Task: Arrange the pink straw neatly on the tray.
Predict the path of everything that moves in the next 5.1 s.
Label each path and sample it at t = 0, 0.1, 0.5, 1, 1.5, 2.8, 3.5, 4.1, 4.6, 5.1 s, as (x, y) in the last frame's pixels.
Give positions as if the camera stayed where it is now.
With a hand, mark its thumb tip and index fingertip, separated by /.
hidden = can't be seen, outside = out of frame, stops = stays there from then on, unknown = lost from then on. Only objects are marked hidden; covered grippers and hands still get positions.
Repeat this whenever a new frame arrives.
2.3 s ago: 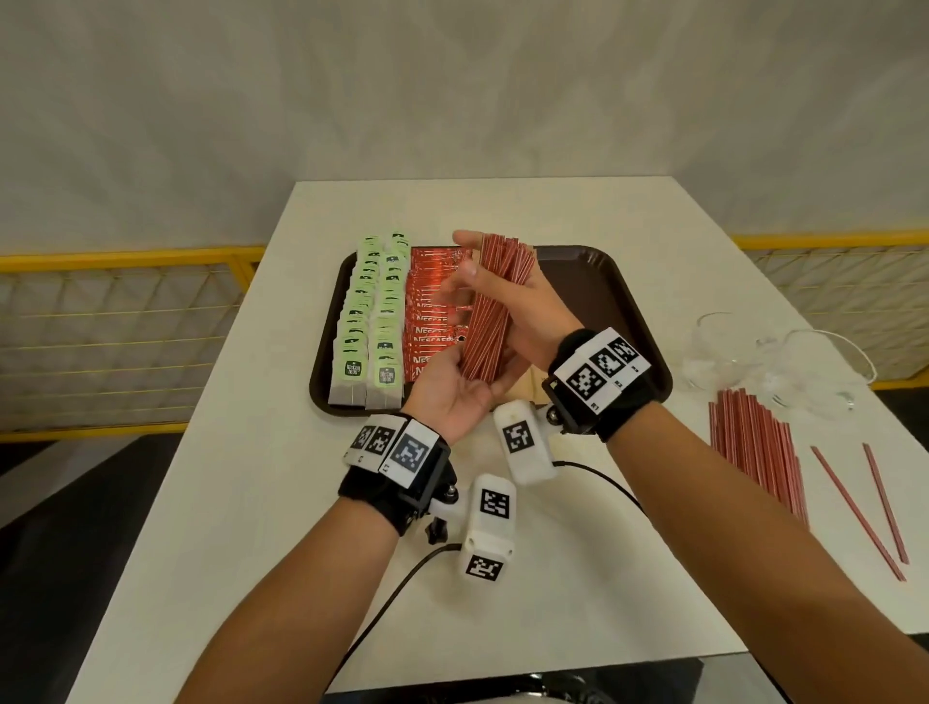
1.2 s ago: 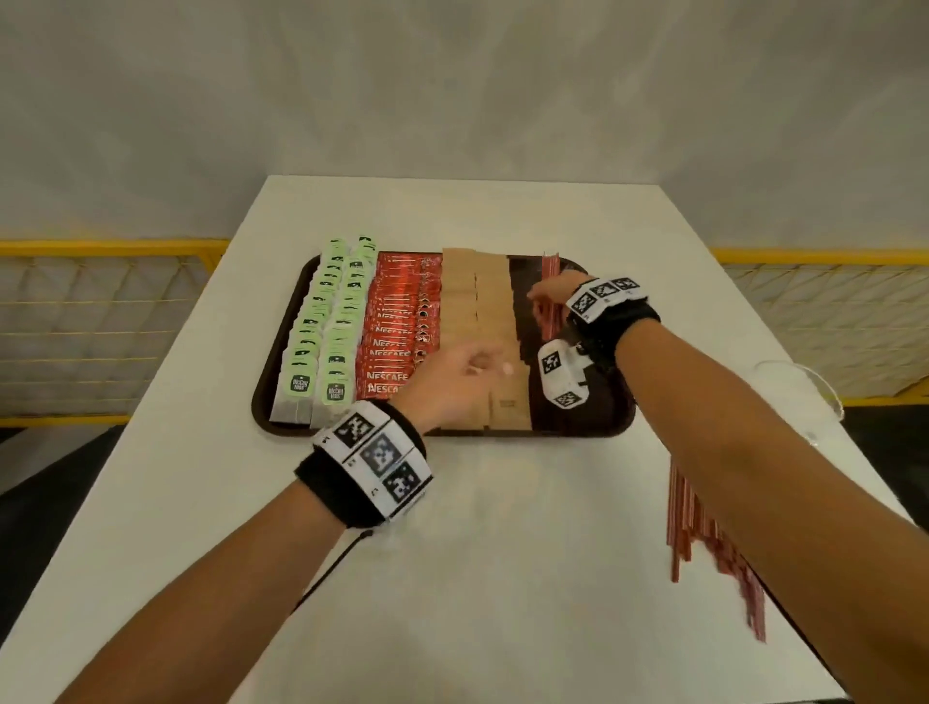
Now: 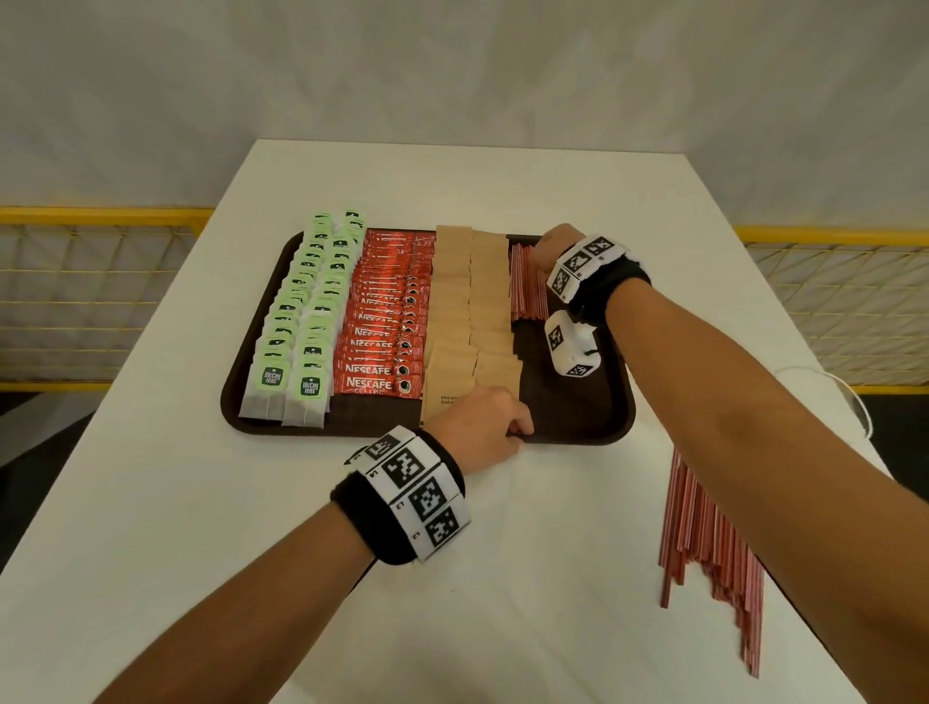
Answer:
bunch of pink straws: hidden hidden hidden hidden hidden (733, 518) (706, 499) (730, 472) (656, 413) (531, 358)
left hand: (521, 433)/(533, 421) (521, 431)/(533, 421) (521, 432)/(534, 421) (425, 386)/(412, 374) (432, 397)/(431, 403) (729, 523)/(707, 518) (700, 487)/(695, 505) (724, 486)/(747, 498) (585, 395)/(640, 459) (492, 385)/(538, 385)

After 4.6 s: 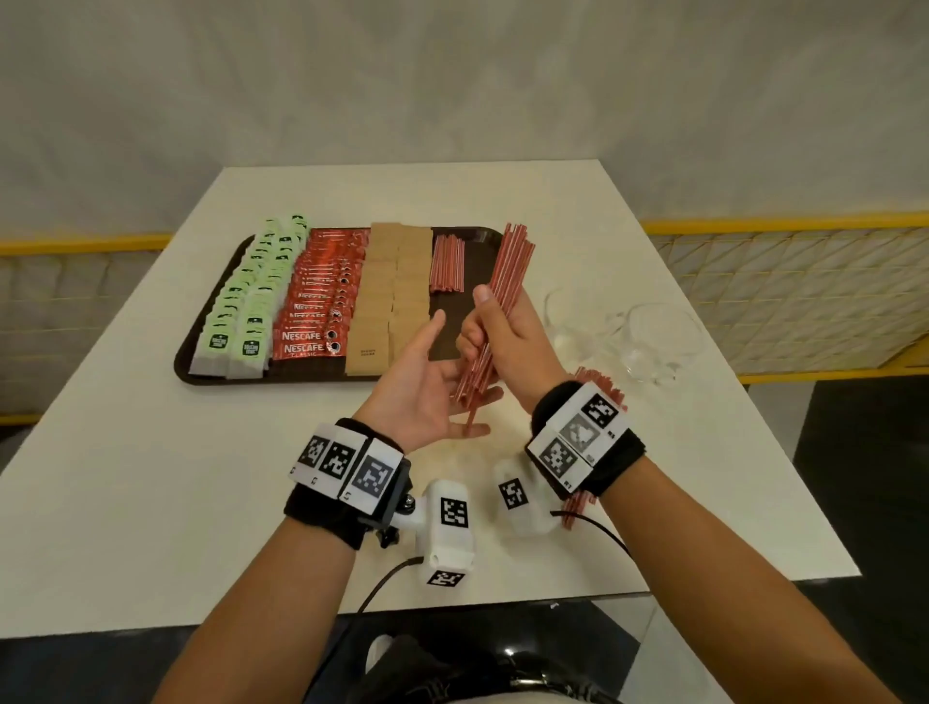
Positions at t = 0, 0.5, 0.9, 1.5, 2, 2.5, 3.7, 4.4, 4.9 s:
bunch of pink straws: (493, 316) (419, 293) (397, 303) (400, 281) (459, 278) (483, 260) (481, 273) (480, 275) (478, 263)
left hand: (448, 314)/(501, 366) (383, 318)/(423, 317) (360, 326)/(393, 320) (301, 246)/(336, 239) (399, 241)/(372, 196) (447, 376)/(457, 369) (451, 366)/(456, 368) (454, 368)/(459, 367) (456, 373)/(459, 367)
right hand: (478, 286)/(474, 290) (369, 273)/(370, 272) (339, 236)/(339, 258) (339, 282)/(342, 298) (414, 251)/(423, 267) (463, 238)/(468, 237) (455, 246)/(462, 243) (454, 261)/(462, 265) (450, 279)/(454, 286)

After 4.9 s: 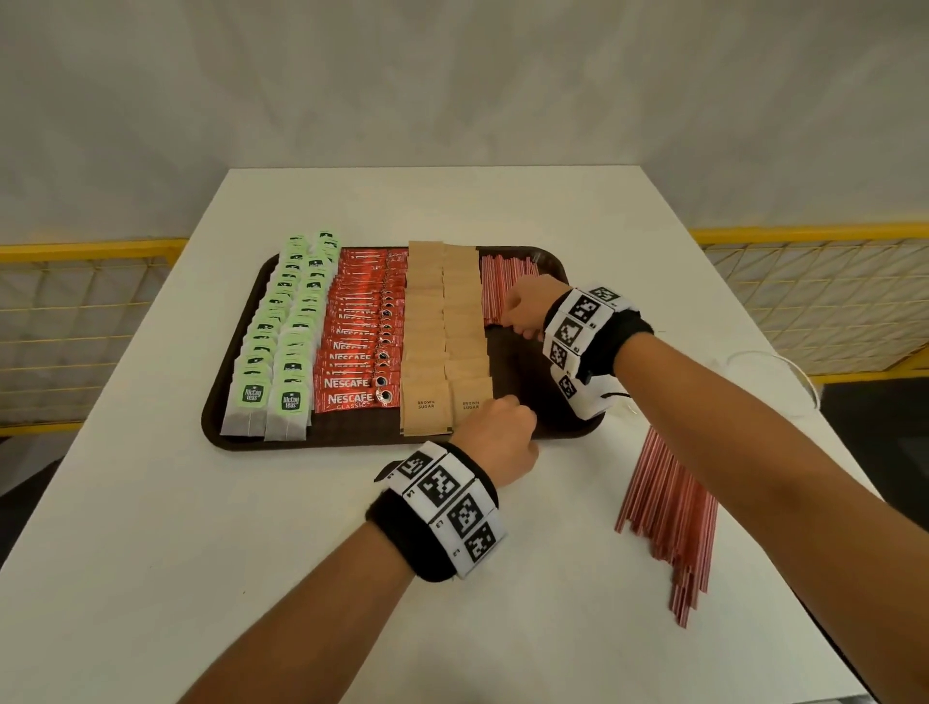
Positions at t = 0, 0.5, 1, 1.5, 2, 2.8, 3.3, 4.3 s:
bunch of pink straws: (672, 508) (672, 508) (682, 495) (667, 467) (638, 486) (700, 420) (582, 389) (513, 350)
left hand: (533, 434)/(529, 421) (664, 478)/(640, 435) (739, 526)/(658, 474) (674, 502)/(632, 454) (667, 482)/(636, 474) (610, 429)/(643, 473) (552, 411)/(581, 399) (491, 374)/(531, 377)
right hand: (510, 315)/(511, 321) (686, 425)/(665, 424) (714, 495)/(703, 477) (704, 493)/(694, 480) (699, 494)/(689, 486) (697, 335)/(701, 387) (550, 367)/(569, 352) (518, 259)/(515, 235)

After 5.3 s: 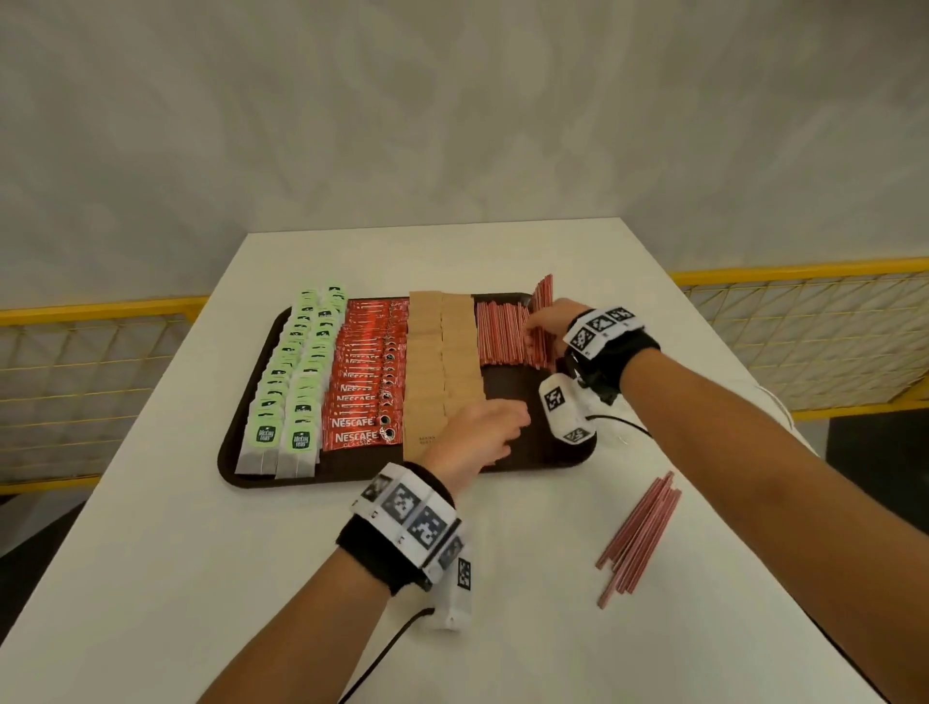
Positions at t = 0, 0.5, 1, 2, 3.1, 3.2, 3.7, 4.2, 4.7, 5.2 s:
bunch of pink straws: (543, 322) (526, 328) (534, 330) (528, 331) (550, 343) (550, 343) hidden hidden hidden hidden
small bunch of pink straws: (640, 536) (640, 536) (640, 536) (640, 536) (640, 536) (643, 532) (658, 488) (659, 494) (625, 481) (615, 483)
left hand: (526, 409)/(528, 402) (566, 455)/(561, 438) (572, 463)/(566, 446) (569, 463)/(565, 450) (649, 537)/(621, 489) (655, 550)/(623, 505) (642, 529)/(632, 496) (631, 515)/(616, 495) (627, 497)/(604, 494) (612, 515)/(610, 524)
right hand: (521, 330)/(518, 341) (516, 331)/(517, 301) (530, 329)/(534, 319) (533, 322)/(525, 319) (636, 403)/(620, 398) (648, 452)/(631, 448) (663, 515)/(660, 490) (665, 523)/(665, 521) (666, 522)/(640, 495) (628, 543)/(608, 536)

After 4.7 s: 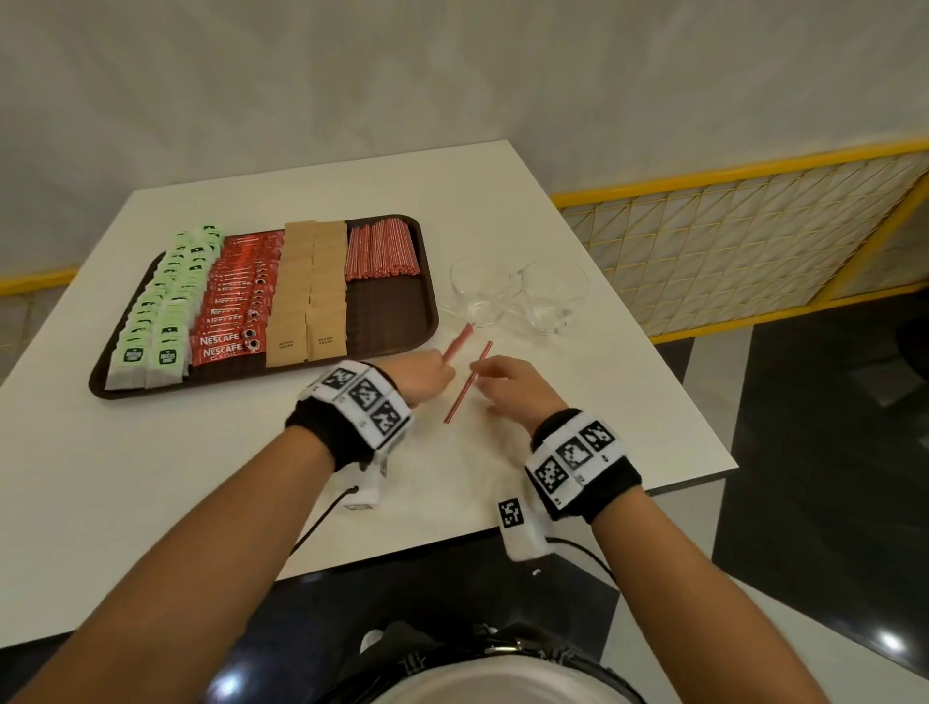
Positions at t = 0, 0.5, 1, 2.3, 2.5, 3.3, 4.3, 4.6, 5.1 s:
small bunch of pink straws: (451, 353) (438, 353) (470, 350) (427, 333) (407, 318) (221, 305) (257, 264) (352, 211) (369, 236)
left hand: (449, 364)/(442, 369) (439, 381)/(438, 389) (457, 375)/(448, 374) (434, 359)/(428, 353) (397, 338)/(405, 331) (237, 320)/(260, 311) (261, 281)/(274, 295) (311, 298)/(319, 286) (380, 362)/(390, 342)
right hand: (481, 379)/(469, 364) (447, 399)/(441, 401) (483, 383)/(466, 381) (406, 306)/(387, 348) (407, 270)/(394, 310) (171, 216)/(184, 252) (253, 267)/(260, 286) (347, 221)/(350, 227) (371, 232)/(375, 228)

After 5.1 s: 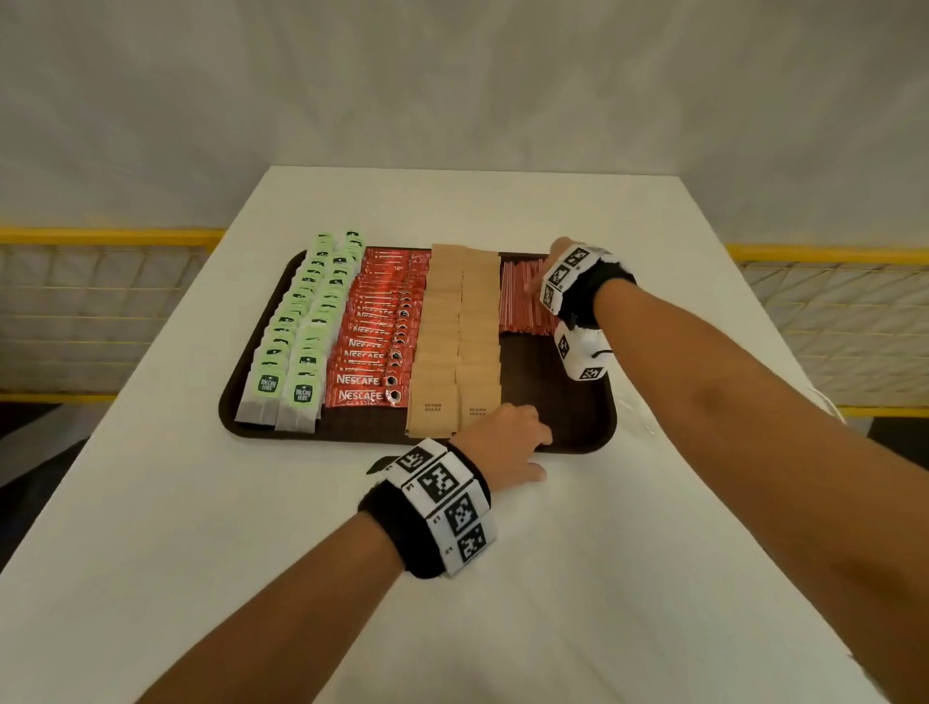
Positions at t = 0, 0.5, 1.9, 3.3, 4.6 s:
brown tray with sachets: (422, 347) (422, 347) (422, 347) (412, 350) (391, 358)
left hand: (547, 464)/(552, 432) (546, 440)/(554, 434) (545, 439)/(557, 431) (236, 385)/(256, 354) (202, 409)/(223, 384)
right hand: (539, 283)/(551, 284) (521, 307)/(530, 308) (529, 318)/(533, 330) (557, 364)/(570, 352) (581, 409)/(590, 390)

